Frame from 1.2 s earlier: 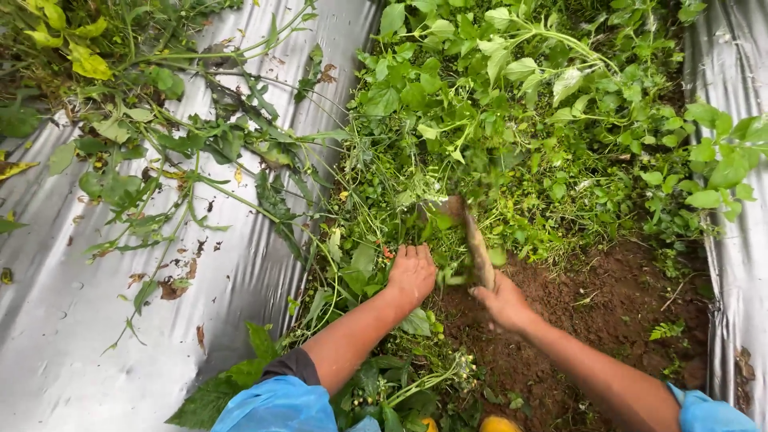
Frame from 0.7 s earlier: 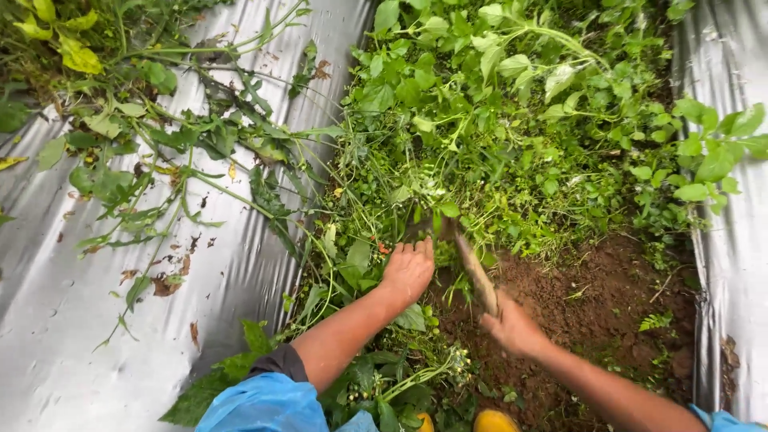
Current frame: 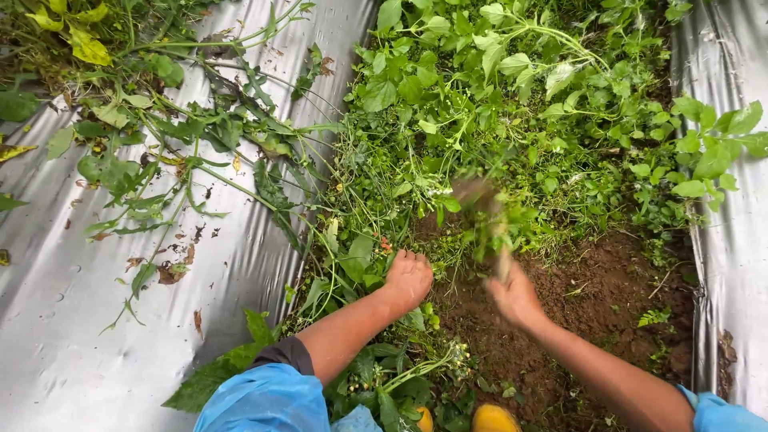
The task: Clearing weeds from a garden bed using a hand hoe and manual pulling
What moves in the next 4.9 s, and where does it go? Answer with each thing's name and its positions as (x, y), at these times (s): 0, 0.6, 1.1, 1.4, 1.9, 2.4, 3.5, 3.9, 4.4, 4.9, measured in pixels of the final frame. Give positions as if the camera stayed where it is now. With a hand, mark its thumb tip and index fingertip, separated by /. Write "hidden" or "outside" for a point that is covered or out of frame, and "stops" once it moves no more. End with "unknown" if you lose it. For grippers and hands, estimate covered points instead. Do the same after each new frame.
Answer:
hand hoe with wooden handle: (496, 230) (479, 267) (504, 261) (501, 273) (490, 279) (474, 296) (468, 280) (461, 259) (445, 277) (453, 338)
bunch of green weeds: (400, 254) (401, 258) (414, 280) (413, 282) (408, 290) (398, 313) (395, 313) (393, 312) (392, 311) (387, 325)
left hand: (424, 281)/(419, 277) (411, 289)/(427, 270) (429, 292)/(440, 277) (422, 295)/(441, 274) (424, 307)/(433, 291) (404, 327)/(399, 332) (403, 331)/(398, 328) (401, 329)/(398, 325) (389, 322)/(407, 312) (387, 328)/(401, 304)
right hand: (493, 282)/(498, 271) (486, 329)/(491, 309) (504, 320)/(508, 305) (502, 310)/(503, 301) (497, 333)/(500, 325) (491, 357)/(501, 335) (480, 336)/(480, 322) (467, 306)/(468, 290) (455, 326)/(455, 315) (476, 389)/(474, 380)

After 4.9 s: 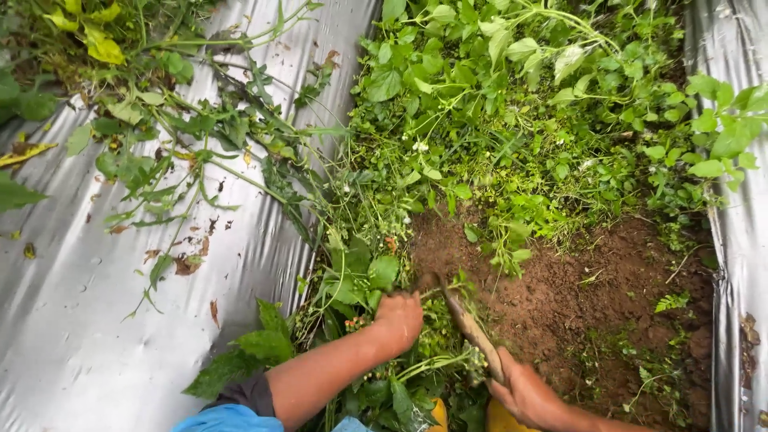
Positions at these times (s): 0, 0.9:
hand hoe with wooden handle: (469, 328) (477, 228)
left hand: (403, 318)/(416, 294) (400, 326)/(399, 312)
right hand: (493, 377)/(491, 369) (475, 283)/(477, 271)

